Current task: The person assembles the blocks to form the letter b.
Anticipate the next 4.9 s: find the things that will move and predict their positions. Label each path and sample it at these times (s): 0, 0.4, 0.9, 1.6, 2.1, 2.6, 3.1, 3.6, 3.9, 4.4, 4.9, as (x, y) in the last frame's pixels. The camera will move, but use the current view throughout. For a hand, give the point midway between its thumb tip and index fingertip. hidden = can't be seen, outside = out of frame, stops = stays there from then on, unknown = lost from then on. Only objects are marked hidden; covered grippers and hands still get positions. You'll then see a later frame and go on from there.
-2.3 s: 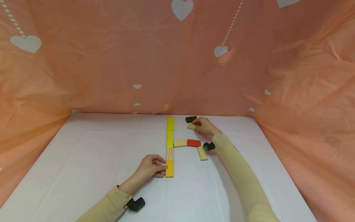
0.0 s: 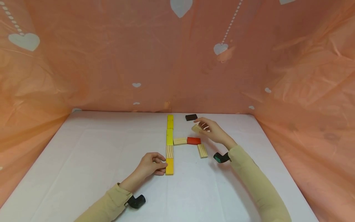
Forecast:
plain light wooden block: (197, 129) (198, 137) (193, 150) (183, 164) (182, 164) (182, 166) stops
right hand: (194, 127) (196, 134) (192, 147) (182, 160) (182, 161) (183, 163) (184, 167) stops

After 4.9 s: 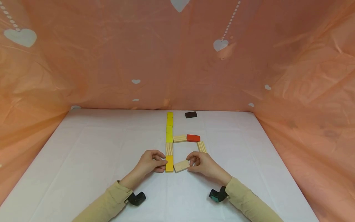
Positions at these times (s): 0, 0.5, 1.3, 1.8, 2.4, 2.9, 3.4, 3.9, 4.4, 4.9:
right hand: (185, 165) (191, 145) (191, 118) (188, 115) (188, 116) (187, 117) (188, 120) (187, 121) (186, 122) (190, 119)

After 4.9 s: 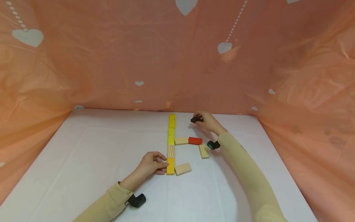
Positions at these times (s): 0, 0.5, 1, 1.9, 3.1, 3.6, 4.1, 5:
dark brown block: (196, 120) (201, 124) (202, 135) (200, 156) (199, 164) stops
right hand: (192, 121) (196, 124) (199, 134) (200, 153) (202, 162) stops

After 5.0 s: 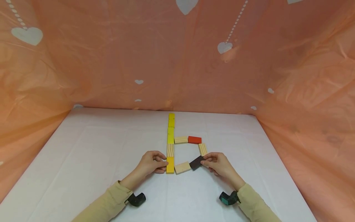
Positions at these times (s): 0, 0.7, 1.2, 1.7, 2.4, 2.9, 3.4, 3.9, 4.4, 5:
right hand: (200, 162) (199, 162) (200, 162) (208, 151) (203, 152) (203, 152) (203, 150) (203, 148) (202, 145) (201, 139)

